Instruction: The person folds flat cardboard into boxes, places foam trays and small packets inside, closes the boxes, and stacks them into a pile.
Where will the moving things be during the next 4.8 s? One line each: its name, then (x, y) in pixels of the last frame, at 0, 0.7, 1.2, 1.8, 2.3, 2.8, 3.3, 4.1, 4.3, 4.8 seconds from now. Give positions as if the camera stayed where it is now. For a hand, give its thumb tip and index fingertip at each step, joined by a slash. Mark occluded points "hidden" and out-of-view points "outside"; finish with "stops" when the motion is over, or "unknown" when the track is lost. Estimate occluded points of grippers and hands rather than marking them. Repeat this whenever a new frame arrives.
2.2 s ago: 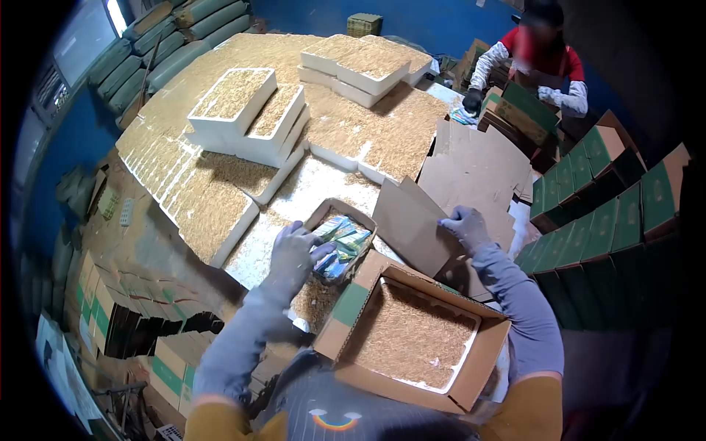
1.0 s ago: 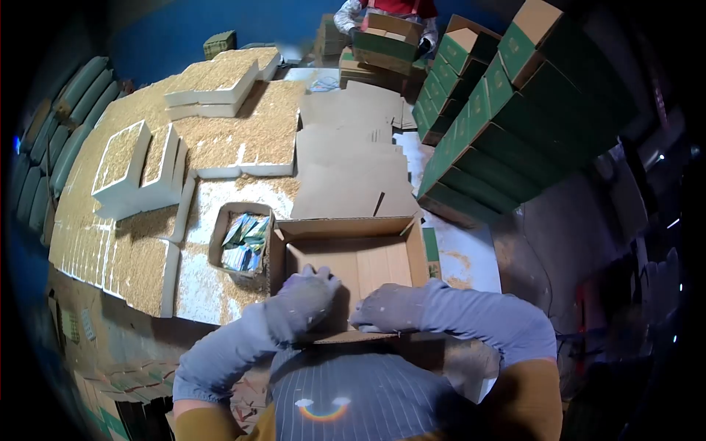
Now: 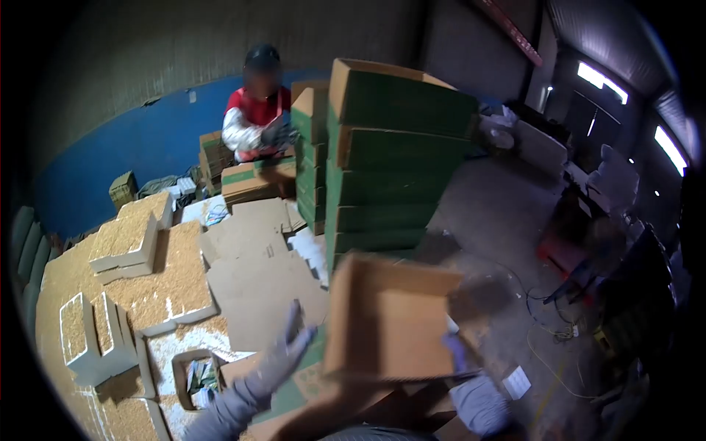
green and brown cardboard box: (392, 320) (431, 67) (316, 80) stops
green and brown cardboard box: (292, 391) (292, 391) (292, 391) (313, 383) (257, 393) (223, 391) (205, 382) (236, 396) (223, 392) (228, 402)
left hand: (308, 325)/(286, 298) (337, 112)/(345, 119) (328, 118)/(343, 125) (296, 374)/(269, 356) (233, 412)/(211, 394) (186, 418)/(181, 406) (147, 379)/(135, 343) outside/(214, 408) (174, 386)/(175, 374) (74, 344)/(79, 374)
right hand: (447, 332)/(439, 323) (473, 100)/(469, 103) (422, 164)/(423, 172) (372, 335)/(363, 345) (310, 359)/(304, 361) (272, 350)/(263, 321) (239, 392)/(249, 383) (264, 360)/(271, 336) (248, 331)/(246, 315) (259, 336)/(259, 336)

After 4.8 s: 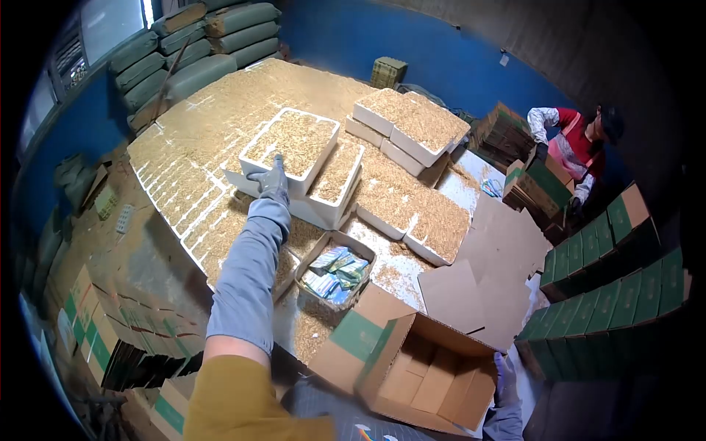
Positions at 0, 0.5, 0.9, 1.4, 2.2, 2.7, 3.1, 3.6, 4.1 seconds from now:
green and brown cardboard box: (428, 375) (444, 366) (452, 419) (434, 376) (427, 379) (428, 381) (444, 383) (418, 379) hidden
foam tray of husks: (290, 147) (432, 254) (444, 355) (433, 381) (423, 378) hidden hidden hidden hidden
brown cardboard sheet: (452, 295) (452, 295) (452, 295) (448, 294) (554, 334) (427, 384) (444, 387) (422, 386) hidden
left hand: (277, 153)/(243, 175) (365, 233)/(377, 241) (422, 354)/(410, 309) (400, 367)/(403, 334) (343, 264)/(328, 266) (414, 379)/(428, 367) (394, 349)/(405, 322) (397, 367)/(393, 350) (667, 296)/(678, 274)
right hand: (498, 349)/(492, 345) (499, 342)/(497, 335) (500, 333)/(491, 329) (473, 311)/(483, 302) (547, 386)/(555, 374) (436, 420)/(429, 415) (482, 399)/(480, 385) (450, 401)/(471, 384) unknown

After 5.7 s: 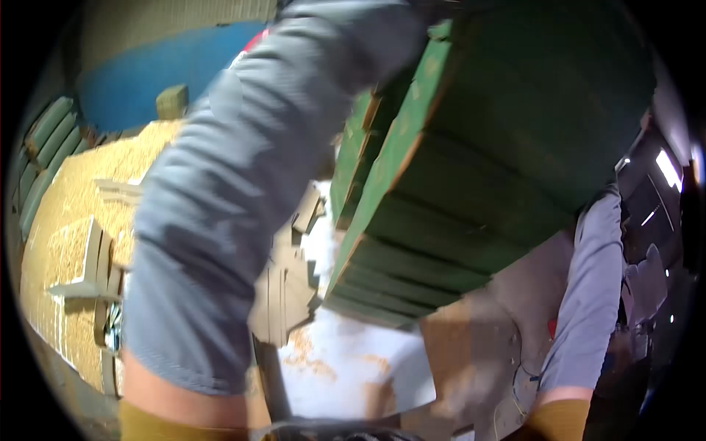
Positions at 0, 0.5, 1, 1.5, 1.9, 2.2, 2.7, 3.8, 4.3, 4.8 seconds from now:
green and brown cardboard box: (87, 361) (87, 361) (87, 361) (87, 361) (152, 392) (129, 399) (121, 390) (153, 395) (151, 384) (140, 359)
stack of green boxes: (463, 176) (457, 185) (450, 193) (435, 201) stops

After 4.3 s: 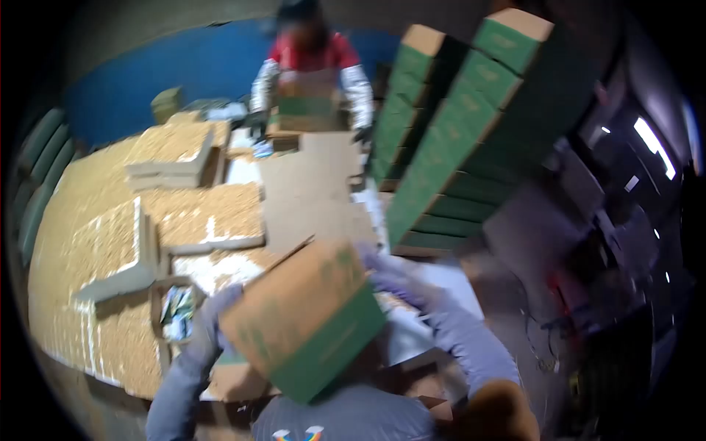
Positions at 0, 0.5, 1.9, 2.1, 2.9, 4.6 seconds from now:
green and brown cardboard box: (303, 320) (302, 301) (294, 308) (294, 308) (294, 309) (292, 318)
foam tray of husks: (234, 216) (236, 215) (273, 215) (299, 259) (298, 306) hidden
brown cardboard sheet: hidden hidden hidden hidden (313, 236) (297, 326)
left hand: (244, 315)/(248, 304) (244, 230)/(247, 238) (213, 221)/(229, 227) (253, 280)/(243, 254) (262, 328)/(233, 303) (237, 343)/(236, 317)
right hand: (366, 279)/(357, 252) (381, 278)/(375, 278) (331, 233)/(326, 236) (326, 232)/(319, 241) (298, 224)/(285, 208) (341, 299)/(332, 294)

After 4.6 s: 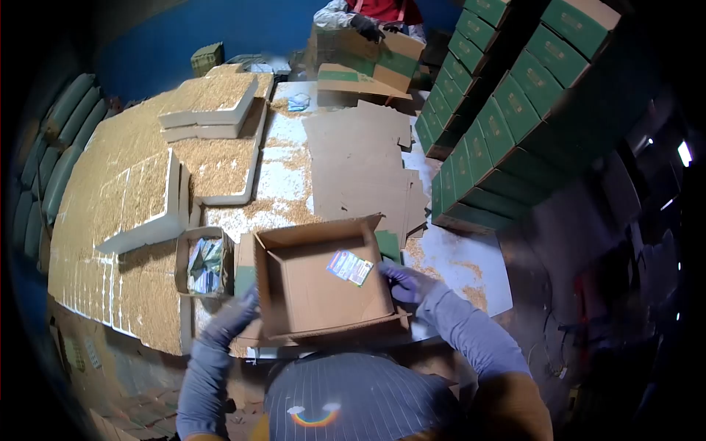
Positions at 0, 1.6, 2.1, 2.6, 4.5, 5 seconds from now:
green and brown cardboard box: (325, 281) outside stops
green and brown cardboard box: (386, 248) (386, 248) (386, 248) (386, 248) (386, 248) (325, 282)
stack of green boxes: (524, 127) (556, 92) (541, 90) (513, 132) (523, 113) (523, 113)
left hand: (262, 301)/(265, 275) (604, 20)/(593, 1) unknown
right hand: (379, 266)/(369, 259) (631, 58)/(623, 50) (613, 74)/(609, 64) (495, 229)/(484, 224) (492, 268)/(497, 261) (386, 299)/(386, 290)

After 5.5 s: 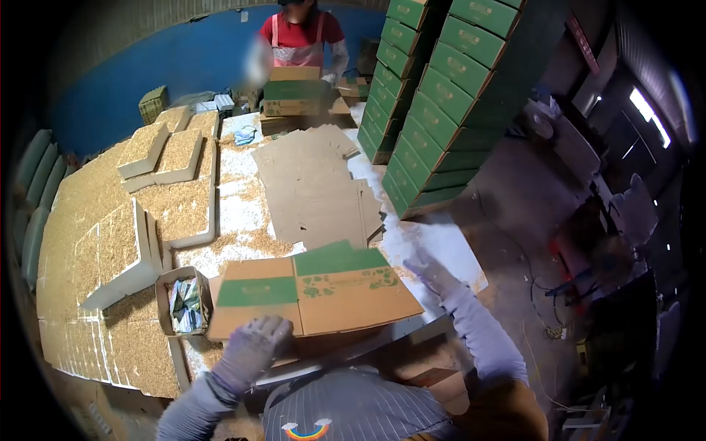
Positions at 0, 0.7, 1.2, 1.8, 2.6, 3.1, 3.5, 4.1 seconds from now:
foam tray of husks: (121, 245) (121, 245) (121, 245) (121, 245) (120, 229) (299, 246) (297, 292) (292, 297)
left hand: (282, 342)/(286, 322) (257, 277)/(264, 225) (275, 272)/(262, 230) (229, 278)/(215, 267) (111, 243)/(116, 252) (242, 263)/(245, 251) (247, 305)/(229, 284) (176, 306)/(167, 297)
right hand: (403, 260)/(400, 252) (340, 297)/(355, 285) (361, 287)/(348, 250) (351, 228)/(345, 227) (352, 234)/(348, 235) (330, 225)/(323, 221) (328, 220)/(322, 216) (330, 184)/(322, 180)

